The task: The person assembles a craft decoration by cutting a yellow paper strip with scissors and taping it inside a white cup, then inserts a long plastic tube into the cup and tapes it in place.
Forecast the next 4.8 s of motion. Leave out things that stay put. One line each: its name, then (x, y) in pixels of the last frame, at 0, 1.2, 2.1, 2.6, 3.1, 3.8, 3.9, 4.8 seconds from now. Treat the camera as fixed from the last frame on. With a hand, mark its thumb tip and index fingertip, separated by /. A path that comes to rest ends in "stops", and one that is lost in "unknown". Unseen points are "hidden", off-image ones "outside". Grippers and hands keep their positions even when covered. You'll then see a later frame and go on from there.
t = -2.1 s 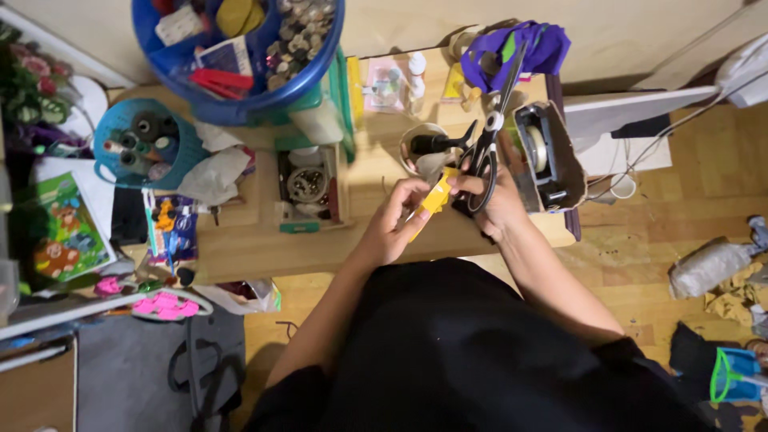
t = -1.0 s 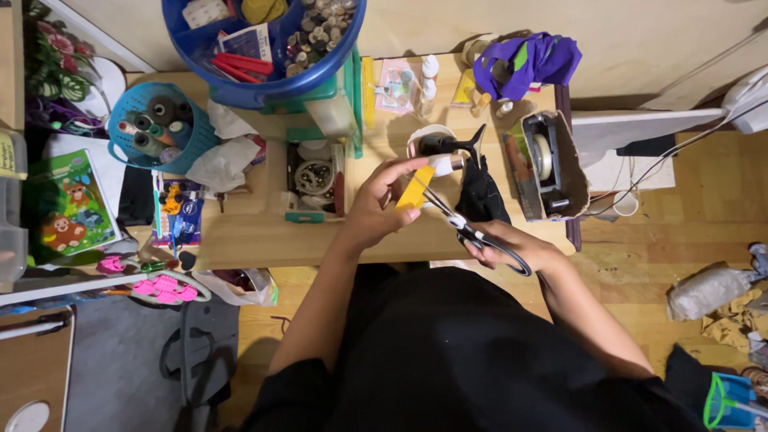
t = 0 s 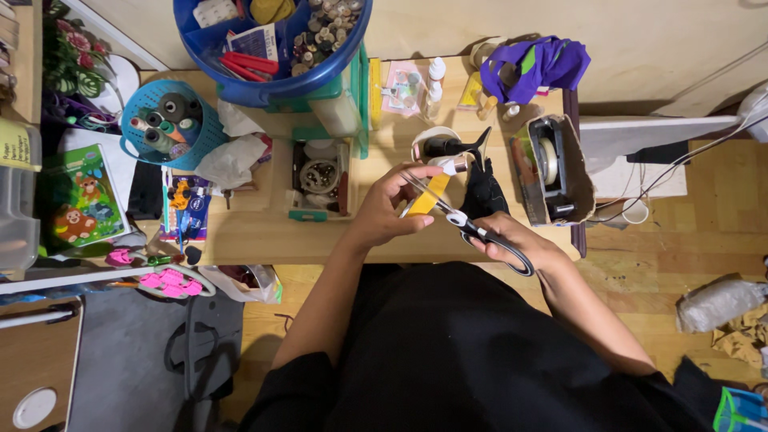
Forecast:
yellow tape roll: (425, 198) (425, 209) (427, 204) (429, 196) (420, 187) (414, 196) (416, 197) (399, 178)
large black-and-white scissors: (457, 218) (461, 223) (469, 221) (469, 214) (459, 211) (463, 193) (463, 194) (454, 200)
left hand: (430, 222)/(438, 175) (431, 229)/(445, 192) (440, 210)/(440, 209) (441, 205)/(443, 206) (433, 196)/(426, 174) (426, 191)/(428, 181) (431, 192)/(429, 180) (414, 182)/(393, 161)
right hand: (489, 254)/(486, 250) (493, 260)/(488, 251) (520, 256)/(486, 259) (511, 254)/(499, 249) (500, 252)/(469, 241) (469, 234)/(494, 195) (472, 233)/(495, 194) (510, 204)/(475, 242)

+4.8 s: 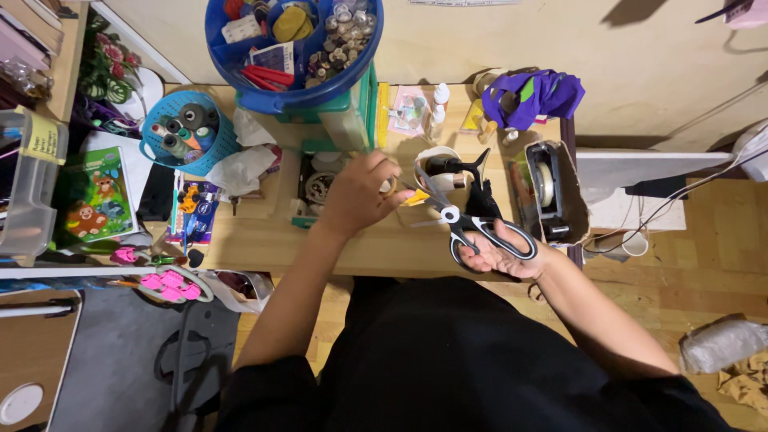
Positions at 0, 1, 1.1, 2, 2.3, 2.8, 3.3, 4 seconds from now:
yellow tape roll: (398, 192) (392, 180) (394, 178) (424, 202) (432, 203) (448, 198) (449, 191) (370, 229)
large black-and-white scissors: (450, 215) (459, 210) (462, 211) (509, 211) (486, 195) stops
crumpled yellow tape strip: hidden hidden hidden (426, 221) (450, 220) (481, 185) (483, 168) (376, 204)
left hand: (413, 197)/(394, 176) (410, 188)/(392, 165) (412, 187)/(394, 166) (414, 177)/(427, 182) (417, 181)/(435, 186) (450, 189)/(442, 192) (450, 185)/(440, 183) (361, 214)/(372, 220)
right hand: (504, 221)/(470, 258) (488, 226)/(490, 244) (492, 228)/(494, 247) (497, 214)/(509, 234) (497, 198)/(499, 189) (493, 189)/(499, 186) (503, 170)/(502, 162) (422, 185)/(417, 178)

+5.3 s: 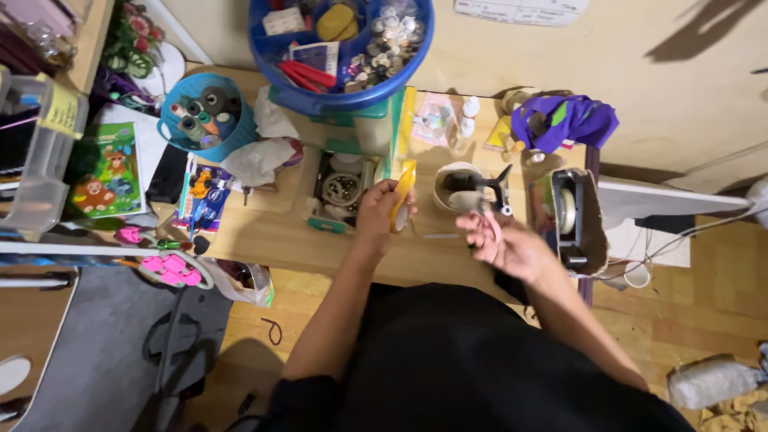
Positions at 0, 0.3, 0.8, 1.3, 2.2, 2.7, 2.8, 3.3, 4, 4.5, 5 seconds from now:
yellow tape roll: (400, 211) (423, 215) (443, 221) (459, 241) (470, 242) (473, 247) (466, 249) (430, 238) (425, 264) (409, 256) (409, 243)
small pink-handled scissors: (487, 218) (488, 239) (492, 257) (499, 254) (505, 250) (497, 249) (497, 243) (479, 259) (466, 257) (458, 256) (458, 256)
crumpled yellow tape strip: (408, 175) (435, 195) (470, 197) (485, 217) (499, 221) (503, 222) (501, 206) (438, 220) (441, 237) (414, 228) (417, 220)
left hand: (397, 188)/(405, 187) (425, 195)/(422, 196) (441, 208)/(461, 196) (462, 260)/(484, 213) (467, 269)/(500, 217) (471, 276)/(503, 220) (465, 272)/(495, 214) (435, 253)/(440, 227) (425, 274)/(432, 245) (418, 264)/(397, 239) (423, 257)/(394, 219)
right hand: (483, 228)/(475, 222) (492, 251)/(481, 259) (512, 275)/(501, 285) (514, 277)/(510, 281) (515, 278)/(514, 277) (505, 280)/(503, 271) (512, 269)/(504, 266) (484, 270)/(483, 270) (446, 257)/(452, 236) (414, 230)/(417, 234) (428, 230)/(431, 218)

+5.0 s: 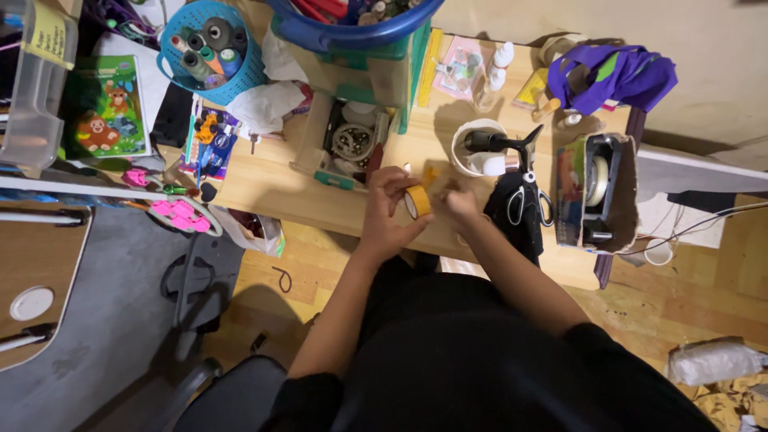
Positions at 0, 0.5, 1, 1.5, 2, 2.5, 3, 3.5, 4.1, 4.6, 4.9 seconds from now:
yellow tape roll: (416, 202) (473, 178) (459, 175) (358, 127) (316, 129) (295, 127) (359, 152) (357, 144) (360, 142) stops
left hand: (430, 218)/(402, 174) (488, 200)/(487, 188) (470, 194)/(454, 170) (365, 149)/(340, 99) (293, 101)/(319, 100) (285, 103)/(298, 111) (310, 125)/(319, 120) (289, 140)/(289, 132) (296, 142)/(297, 137) (288, 139)/(289, 135) (287, 134)/(287, 131)
right hand: (440, 190)/(445, 177) (489, 193)/(480, 175) (483, 159)/(471, 165) (380, 145)/(377, 143) (473, 138)/(480, 146) (408, 158)/(422, 162) (361, 144)/(358, 130) (354, 153)/(358, 135) (353, 151)/(356, 129) (357, 156)/(361, 136) (356, 147)/(371, 131)

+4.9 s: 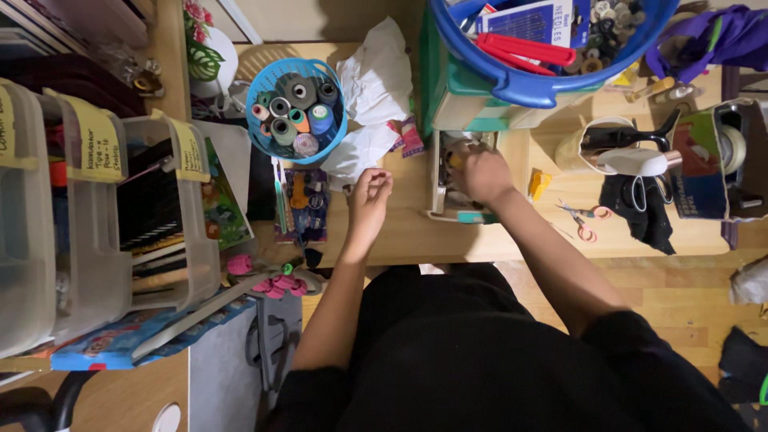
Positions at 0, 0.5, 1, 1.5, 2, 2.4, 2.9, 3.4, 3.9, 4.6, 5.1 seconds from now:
clear drawer with teal handle: (464, 178) (468, 171) (469, 146) stops
white-topped clear spray bottle: (637, 162) (637, 162) (637, 162) (637, 162) (649, 155) (591, 125) (561, 138) (568, 143) (568, 139) (579, 132) (560, 121)
black trigger spray bottle: (625, 137) (625, 137) (625, 137) (625, 137) (612, 135) (703, 106) (630, 136) (598, 125) stops
left hand: (390, 179)/(387, 176) (441, 185)/(432, 171) (442, 163)/(433, 137) (521, 183)/(527, 169) (663, 166)/(670, 129) (604, 123)/(588, 104) (575, 126)/(550, 107) (583, 135)/(571, 114) (583, 132)/(576, 111) (597, 121)/(586, 101) (577, 118)/(563, 96)
right hand: (454, 172)/(463, 151) (478, 233)/(489, 204) (487, 174)/(493, 156) (627, 177)/(652, 184) (646, 131)/(641, 139) outside/(760, 116) (640, 168)/(645, 159) (614, 151)/(599, 141) (592, 147)/(587, 140) (658, 95)/(672, 82) (642, 125)/(635, 117)

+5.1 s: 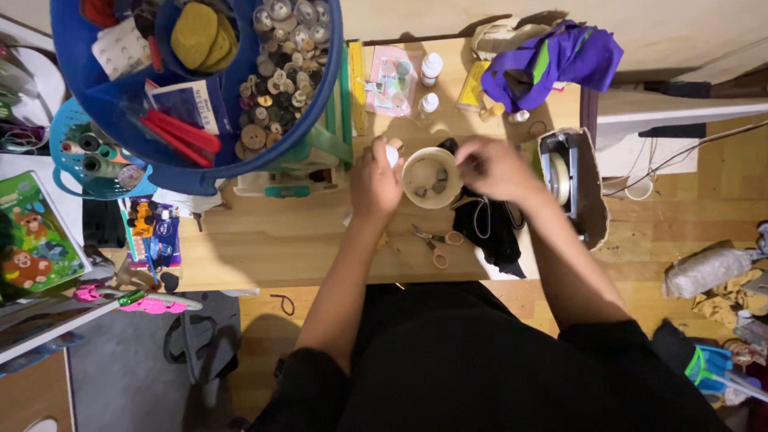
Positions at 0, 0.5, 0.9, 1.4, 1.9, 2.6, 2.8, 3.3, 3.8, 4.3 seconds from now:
white-topped clear spray bottle: (389, 162) (379, 176) (379, 179) stops
white cup: (431, 178) (431, 178) (431, 178) (454, 206) (414, 205) (414, 216) (431, 214) (452, 205) (489, 234) (444, 209)
black cloth: (490, 229) (490, 229) (490, 229) (490, 229) (490, 229) (486, 215) (493, 244) (526, 231) (554, 234) (495, 283)
left hand: (402, 161)/(384, 139) (390, 153)/(376, 134) (402, 172)/(387, 143) (457, 228)/(462, 161) (420, 233)/(403, 163) (430, 221)/(379, 169) (434, 249)/(407, 195) (461, 246)/(416, 183) (487, 201)/(516, 221) (425, 180)/(448, 177)
right hand: (464, 170)/(456, 162) (421, 182)/(424, 183) (421, 187)/(425, 184) (433, 190)/(425, 184) (427, 177)/(422, 170) (478, 230)/(472, 222) (492, 226)/(489, 214) (586, 203)/(583, 198) (581, 213)/(576, 217) (448, 289)/(454, 272)

